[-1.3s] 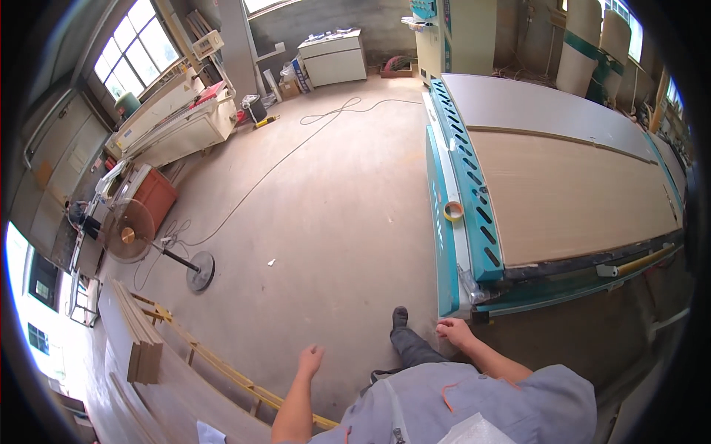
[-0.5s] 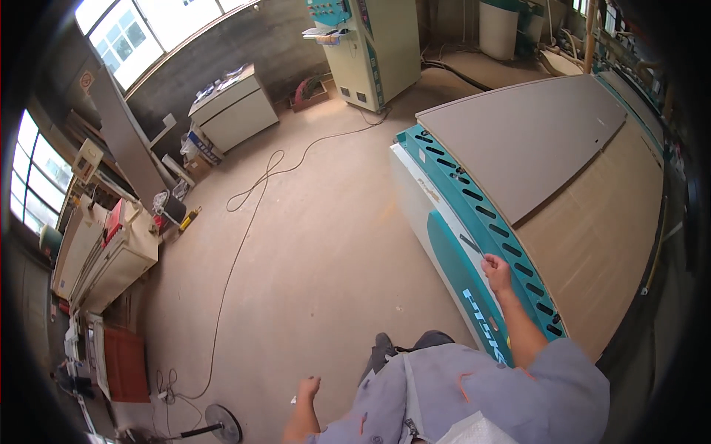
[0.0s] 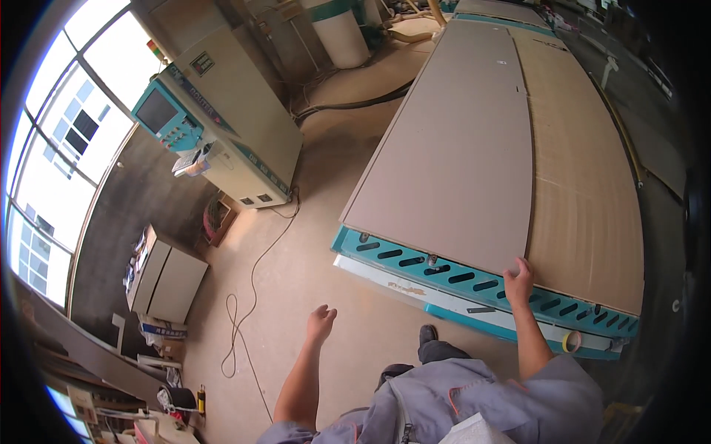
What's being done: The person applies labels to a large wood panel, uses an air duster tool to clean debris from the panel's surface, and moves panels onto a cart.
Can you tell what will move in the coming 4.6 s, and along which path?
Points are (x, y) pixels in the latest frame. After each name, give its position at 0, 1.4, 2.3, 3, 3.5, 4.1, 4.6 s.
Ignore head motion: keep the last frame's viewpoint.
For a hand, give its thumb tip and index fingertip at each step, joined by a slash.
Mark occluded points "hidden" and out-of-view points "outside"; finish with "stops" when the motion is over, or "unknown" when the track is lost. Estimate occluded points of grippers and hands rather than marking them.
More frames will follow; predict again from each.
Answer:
large grey notched wood panel: (461, 139) (460, 205) (461, 259) (445, 319) (442, 294) (447, 251) (465, 206)
left hand: (335, 311)/(326, 306) (335, 308)/(334, 313) (358, 304)/(362, 301) (351, 354)/(360, 357) (362, 327)/(369, 332) (349, 340)/(354, 349) (380, 340)/(385, 339)
right hand: (509, 271)/(519, 261) (475, 375)/(478, 369) (357, 398)/(364, 394) outside outside (548, 251)/(560, 238) (467, 255)/(484, 245)

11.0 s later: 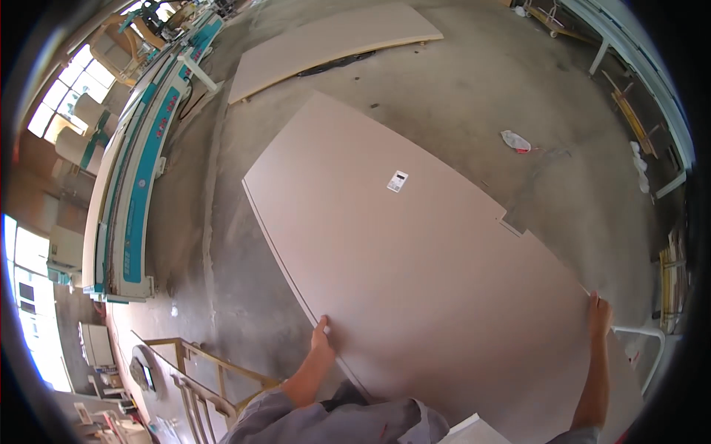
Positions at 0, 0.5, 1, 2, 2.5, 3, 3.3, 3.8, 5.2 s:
large grey notched wood panel: (439, 289) (442, 300) (449, 295) (481, 316) (473, 313) (451, 278) stops
left hand: (320, 317)/(328, 321) (354, 334)/(358, 339) (367, 335)/(370, 341) (383, 313)/(391, 319) (381, 313)/(386, 320) (359, 372)/(355, 376) (371, 395)/(372, 389) (324, 375)/(330, 373) (200, 268)/(207, 273)
right hand: (593, 292)/(593, 303) (592, 291)/(591, 299) (595, 281)/(595, 288) (561, 255)/(561, 269) (553, 250)/(554, 261) (518, 347)/(523, 345) (490, 375)/(491, 374) (488, 350)/(488, 351) (239, 174)/(243, 175)

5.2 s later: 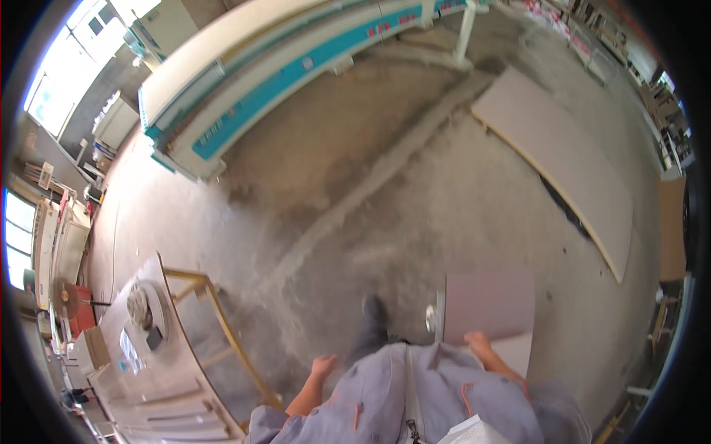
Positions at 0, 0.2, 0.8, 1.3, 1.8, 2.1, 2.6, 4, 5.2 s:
left hand: (334, 352)/(335, 356) (302, 279)/(302, 285) (313, 185)/(315, 193) (310, 73)/(308, 79) (306, 31)/(304, 35) (300, 10)/(299, 13) outside outside outside
right hand: (465, 335)/(465, 336) (454, 287)/(454, 287) (422, 129)/(422, 130) (393, 76)/(394, 80) (374, 29)/(376, 31) (354, 3)/(355, 5) outside outside outside

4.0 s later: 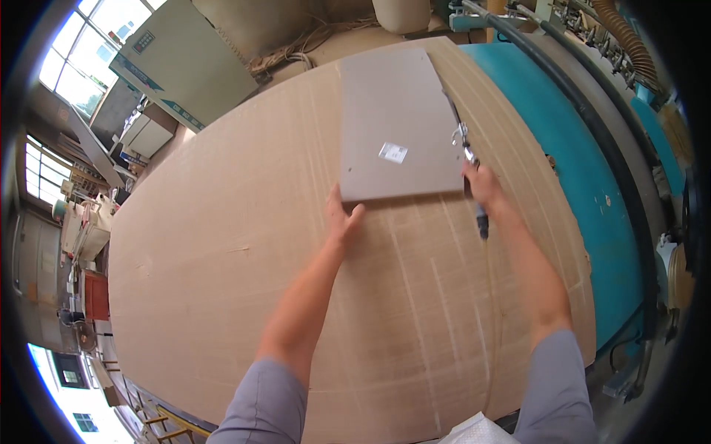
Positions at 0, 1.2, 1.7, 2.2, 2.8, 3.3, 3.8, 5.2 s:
small grey labelled wood panel: (398, 128) outside hidden outside outside hidden outside outside
air duster gun with hose: (469, 158) outside outside outside outside outside outside outside
left hand: (360, 207)/(337, 184) outside unknown
right hand: (465, 165)/(466, 180) outside outside outside outside outside outside outside

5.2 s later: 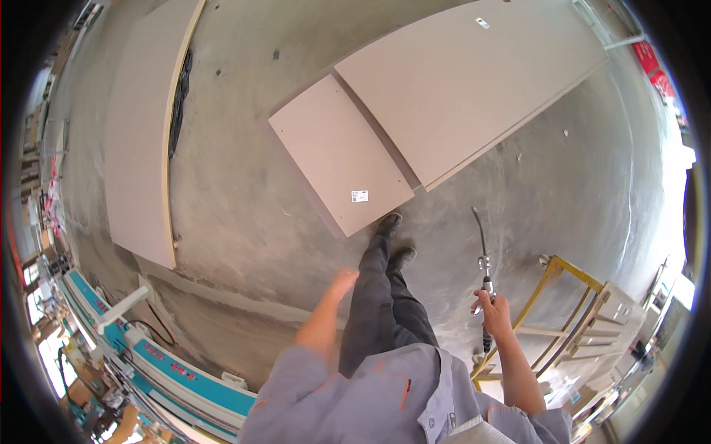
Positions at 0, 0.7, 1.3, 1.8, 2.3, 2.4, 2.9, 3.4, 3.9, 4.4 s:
air duster gun with hose: (487, 283) (443, 388) (438, 443) outside outside outside outside outside outside outside
left hand: (359, 269)/(359, 278) (435, 279)/(430, 280) outside outside outside outside outside outside stops
right hand: (481, 293)/(477, 300) (434, 395)/(423, 395) outside/(430, 442) outside outside outside outside outside outside outside

